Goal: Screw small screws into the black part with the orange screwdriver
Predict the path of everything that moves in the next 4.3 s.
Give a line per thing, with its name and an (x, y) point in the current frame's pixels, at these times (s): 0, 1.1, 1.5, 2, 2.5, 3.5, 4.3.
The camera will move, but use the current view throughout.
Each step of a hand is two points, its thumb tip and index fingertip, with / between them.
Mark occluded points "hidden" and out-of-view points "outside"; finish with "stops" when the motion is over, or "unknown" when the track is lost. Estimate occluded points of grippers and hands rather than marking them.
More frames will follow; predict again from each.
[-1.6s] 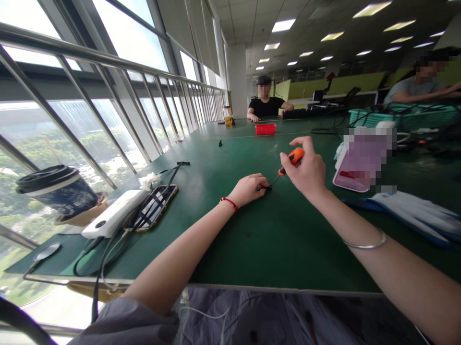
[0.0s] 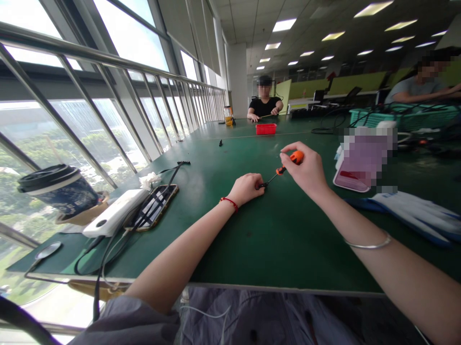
orange and black screwdriver: (285, 167) (311, 150) (301, 154) (286, 166) (281, 170) stops
right hand: (282, 156)/(284, 156) (314, 140)/(310, 149) (303, 145)/(304, 152) (290, 153)/(290, 163) (283, 159)/(285, 168) (280, 156)/(283, 168) (277, 162)/(280, 158)

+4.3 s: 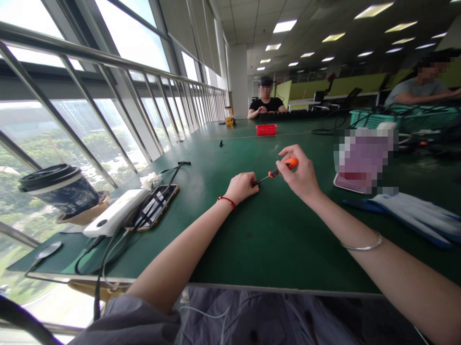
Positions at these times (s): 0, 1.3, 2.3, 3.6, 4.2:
right hand: (277, 163)/(280, 159) (274, 168)/(277, 157) (272, 171)/(275, 157) (268, 170)/(271, 172) (270, 169)/(271, 171)

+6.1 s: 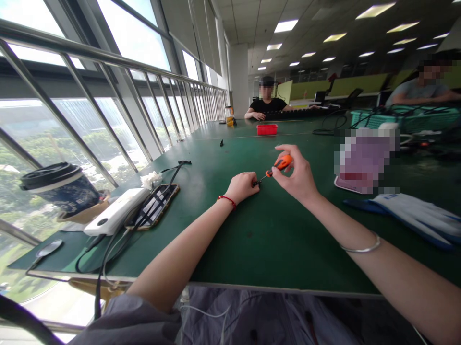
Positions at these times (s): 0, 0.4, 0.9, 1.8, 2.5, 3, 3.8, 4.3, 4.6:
right hand: (273, 170)/(276, 152) (271, 170)/(272, 161) (271, 170)/(271, 160) (271, 170)/(271, 165) (269, 170)/(274, 157) (271, 167)/(274, 161) (271, 170)/(274, 153) (270, 171)/(273, 153) (268, 169)/(270, 172)

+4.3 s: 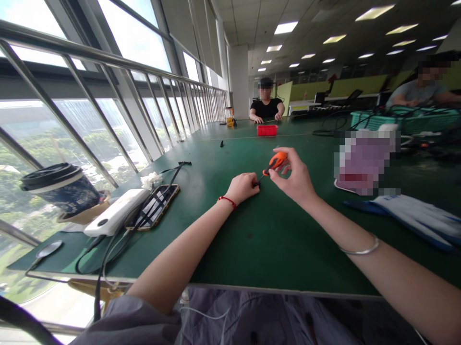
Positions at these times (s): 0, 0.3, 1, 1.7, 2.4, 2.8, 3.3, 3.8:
orange and black screwdriver: (273, 166) (278, 175) (275, 167) (279, 174) (283, 173) (283, 171) (276, 161) (268, 155)
right hand: (270, 172)/(273, 154) (268, 170)/(271, 173) (271, 171)/(273, 155) (268, 171)/(269, 172) (279, 166)/(279, 176) (277, 167)/(280, 172) (278, 137)/(280, 154) (264, 146)/(266, 147)

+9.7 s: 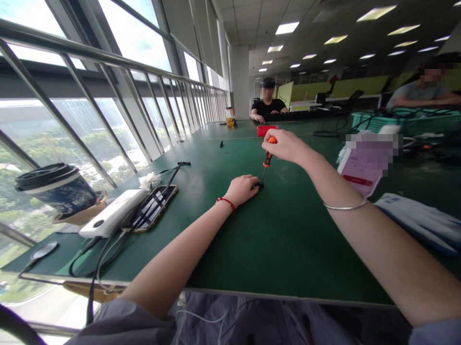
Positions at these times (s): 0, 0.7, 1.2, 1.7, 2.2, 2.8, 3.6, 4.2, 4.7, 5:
orange and black screwdriver: (268, 158) (271, 159) (272, 159) (270, 160) (276, 154) (275, 147) (270, 166) (267, 161) (275, 183) (275, 184)
small black part: (259, 185) (259, 184) (259, 184) (259, 184) (258, 184) (251, 177) (247, 175) (254, 175) (260, 181) (259, 185)
left hand: (257, 187)/(258, 186) (257, 187)/(259, 186) (257, 187)/(259, 185) (257, 187)/(258, 186) (257, 186)/(256, 186) (251, 180)/(252, 181) (248, 178)/(247, 177) (255, 176)/(254, 178) (259, 186)/(259, 184) (259, 188)/(259, 187)
right hand: (264, 147)/(265, 147) (264, 144)/(269, 152) (266, 143)/(271, 153) (268, 156)/(267, 152) (273, 145)/(275, 146) (273, 137)/(275, 138) (265, 158)/(268, 160) (259, 162)/(254, 159) (261, 186)/(261, 184) (261, 189)/(259, 188)

